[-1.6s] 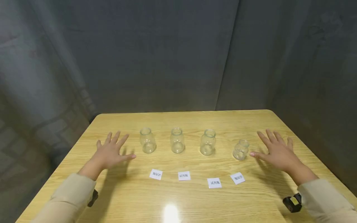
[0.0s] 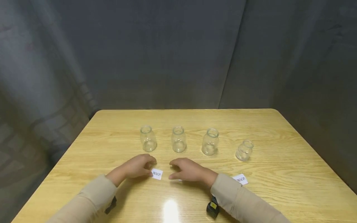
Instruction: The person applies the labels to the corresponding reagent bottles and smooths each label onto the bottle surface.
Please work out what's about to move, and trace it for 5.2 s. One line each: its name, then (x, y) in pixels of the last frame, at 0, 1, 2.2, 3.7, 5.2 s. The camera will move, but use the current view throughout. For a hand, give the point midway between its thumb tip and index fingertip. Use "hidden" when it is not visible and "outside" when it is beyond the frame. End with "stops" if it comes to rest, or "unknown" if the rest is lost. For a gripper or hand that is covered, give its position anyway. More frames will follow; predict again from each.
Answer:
white printed label: (157, 174) (157, 174) (166, 153) (174, 145) (177, 156)
left hand: (155, 171) (154, 174) (163, 150) (170, 147) (173, 155)
right hand: (171, 172) (161, 177) (171, 154) (176, 144) (178, 154)

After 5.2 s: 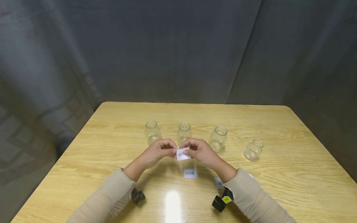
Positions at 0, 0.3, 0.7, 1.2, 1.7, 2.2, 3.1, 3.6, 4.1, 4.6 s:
white printed label: (183, 154) (181, 152) (179, 150) (178, 153) (178, 154) (178, 156) (177, 162) (179, 160) (178, 159) (174, 156)
blank label backing paper: hidden hidden hidden hidden hidden hidden (171, 160) (168, 160) (161, 164) (162, 169)
left hand: (178, 152) (176, 151) (176, 150) (179, 154) (179, 157) (176, 156) (171, 157) (166, 159) (160, 162) (161, 158)
right hand: (184, 151) (185, 149) (185, 150) (179, 155) (179, 157) (180, 157) (180, 163) (182, 160) (180, 157) (176, 152)

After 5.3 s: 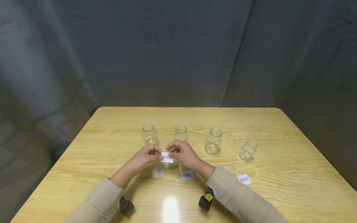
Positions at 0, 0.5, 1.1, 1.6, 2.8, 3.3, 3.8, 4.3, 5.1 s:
white printed label: (167, 157) (163, 155) (157, 151) (152, 149) (152, 145) stops
left hand: (164, 158) (160, 156) (154, 152) (149, 149) (148, 146) (146, 145) (146, 144) stops
right hand: (169, 153) (166, 153) (161, 150) (157, 147) (156, 143) (154, 143) (155, 138) stops

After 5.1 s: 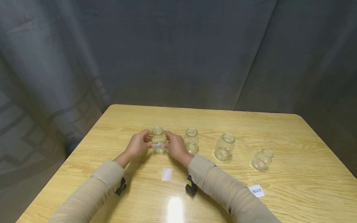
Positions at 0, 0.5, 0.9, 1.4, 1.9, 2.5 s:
left hand: (155, 142) (155, 142) (154, 140) (152, 139) (151, 146) (168, 157)
right hand: (164, 140) (164, 140) (163, 139) (164, 140) (170, 146) (183, 156)

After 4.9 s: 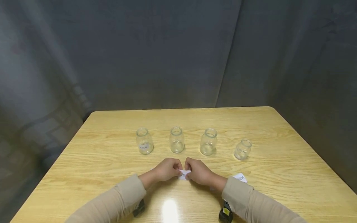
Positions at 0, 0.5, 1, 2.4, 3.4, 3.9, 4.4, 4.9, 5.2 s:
white printed label: (185, 175) (186, 162) (186, 157) (187, 161) (183, 161) (183, 163) (185, 165) (186, 167) (188, 163)
left hand: (183, 175) (184, 161) (182, 156) (183, 162) (183, 162) (184, 164) (180, 164) stops
right hand: (188, 176) (189, 162) (189, 157) (190, 160) (184, 163) (185, 164) (187, 165) (189, 168) (193, 164)

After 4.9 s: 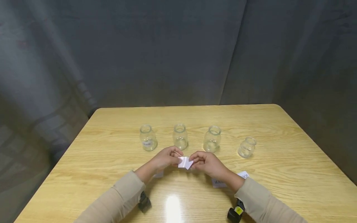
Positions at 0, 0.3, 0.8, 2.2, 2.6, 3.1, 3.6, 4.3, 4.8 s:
white printed label: (189, 164) (192, 160) (193, 159) (187, 154) (186, 151) (182, 146) (181, 145) stops
blank label backing paper: (182, 162) (182, 162) (182, 167) (185, 175) stops
left hand: (183, 161) (183, 161) (183, 165) (185, 155) (183, 151) (180, 147) (179, 145) (178, 145) (176, 142)
right hand: (193, 165) (196, 161) (197, 158) (192, 154) (191, 150) (189, 146) (187, 144) (186, 143) (186, 136)

